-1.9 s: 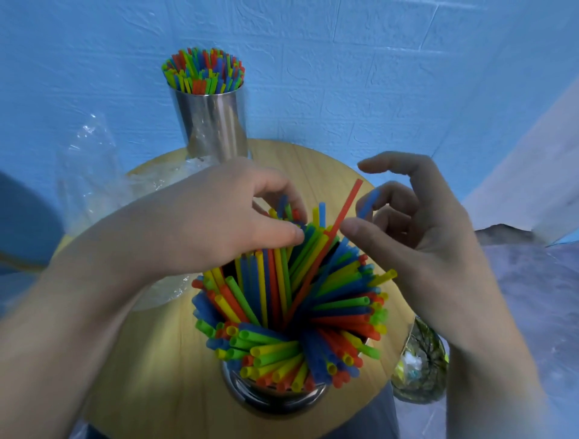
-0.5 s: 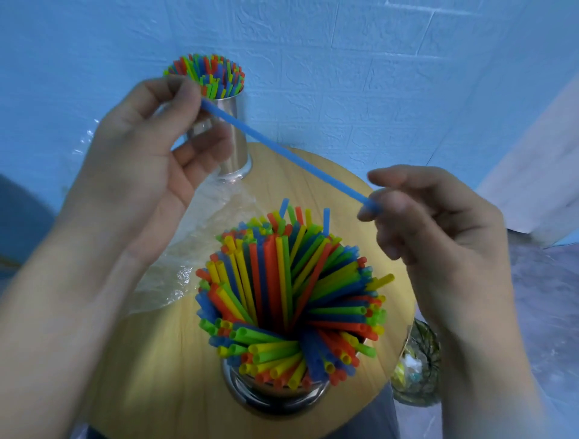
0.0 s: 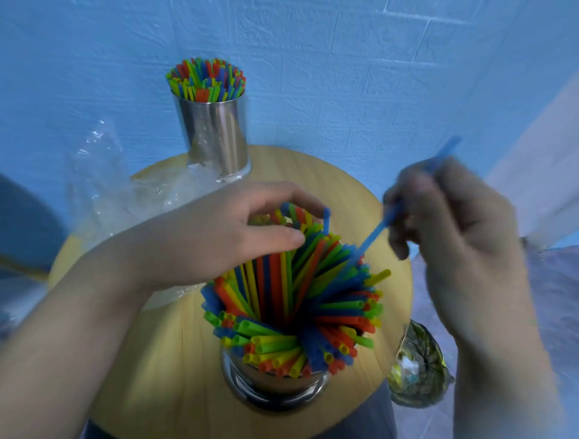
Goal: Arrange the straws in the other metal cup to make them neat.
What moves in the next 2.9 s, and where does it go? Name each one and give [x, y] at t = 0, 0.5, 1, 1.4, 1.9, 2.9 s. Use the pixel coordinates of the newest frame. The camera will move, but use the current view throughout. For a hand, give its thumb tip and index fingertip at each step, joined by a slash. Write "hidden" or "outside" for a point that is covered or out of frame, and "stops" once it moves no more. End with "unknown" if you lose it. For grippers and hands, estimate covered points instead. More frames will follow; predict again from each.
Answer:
blue straw: [391, 215] [318, 272] [318, 272] [318, 272] hidden hidden
bunch of colorful straws: [291, 294] [295, 277] [321, 290] stops
left hand: [308, 236]/[334, 216] [278, 192]/[313, 199] [322, 216]/[326, 191] [336, 232]/[330, 221] [346, 251]/[343, 227] [359, 230]/[356, 229]
right hand: [410, 176]/[401, 208] [336, 218]/[321, 225] [350, 220]/[344, 214] [350, 223]/[333, 225] [356, 221]/[338, 217] [375, 245]/[356, 236]

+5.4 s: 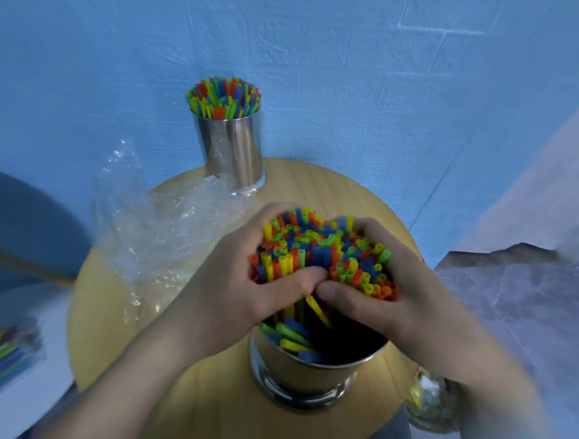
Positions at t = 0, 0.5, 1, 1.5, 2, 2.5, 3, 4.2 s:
bunch of colorful straws: [321, 262] [321, 269] [334, 246] [328, 271] [335, 257] [369, 123] [320, 104] [309, 104]
shiny metal cup: [306, 369] [306, 369] [306, 369] [310, 370] [314, 342] [350, 200] [312, 157] [303, 154]
clear plastic wrapper: [167, 231] [167, 231] [167, 231] [167, 231] [167, 231] [167, 231] [167, 231] [196, 243]
left hand: [331, 281]/[321, 222] [287, 333]/[293, 194] [324, 252]/[322, 199] [316, 372]/[266, 219] [324, 376]/[275, 263] [351, 216]/[324, 174] [310, 168]/[291, 140] [275, 190]/[269, 185]
right hand: [308, 291]/[321, 233] [345, 329]/[331, 243] [320, 258]/[308, 233] [370, 336]/[384, 218] [320, 375]/[361, 271] [349, 224]/[375, 199] [311, 180]/[337, 150] [299, 206]/[305, 172]

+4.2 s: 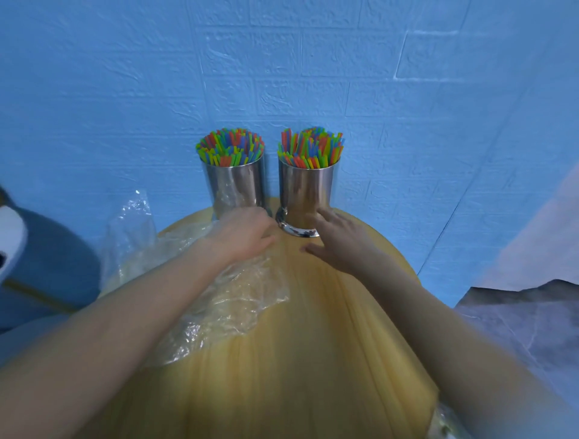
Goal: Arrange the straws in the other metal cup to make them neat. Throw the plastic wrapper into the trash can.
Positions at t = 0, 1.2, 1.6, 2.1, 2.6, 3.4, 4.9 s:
clear plastic wrapper: [199, 285] [254, 290] [257, 301] [262, 299] [272, 305] outside [436, 427]
left hand: [277, 233]/[273, 227] [275, 300]/[284, 282] [264, 334]/[258, 274] [285, 333]/[280, 285] [278, 351]/[271, 276] outside/[552, 412] [436, 431]/[436, 416]
right hand: [300, 247]/[308, 213] [305, 314]/[309, 303] [314, 306]/[312, 295] [271, 329]/[283, 271] [289, 332]/[307, 309] outside/[550, 422] outside/[453, 437]

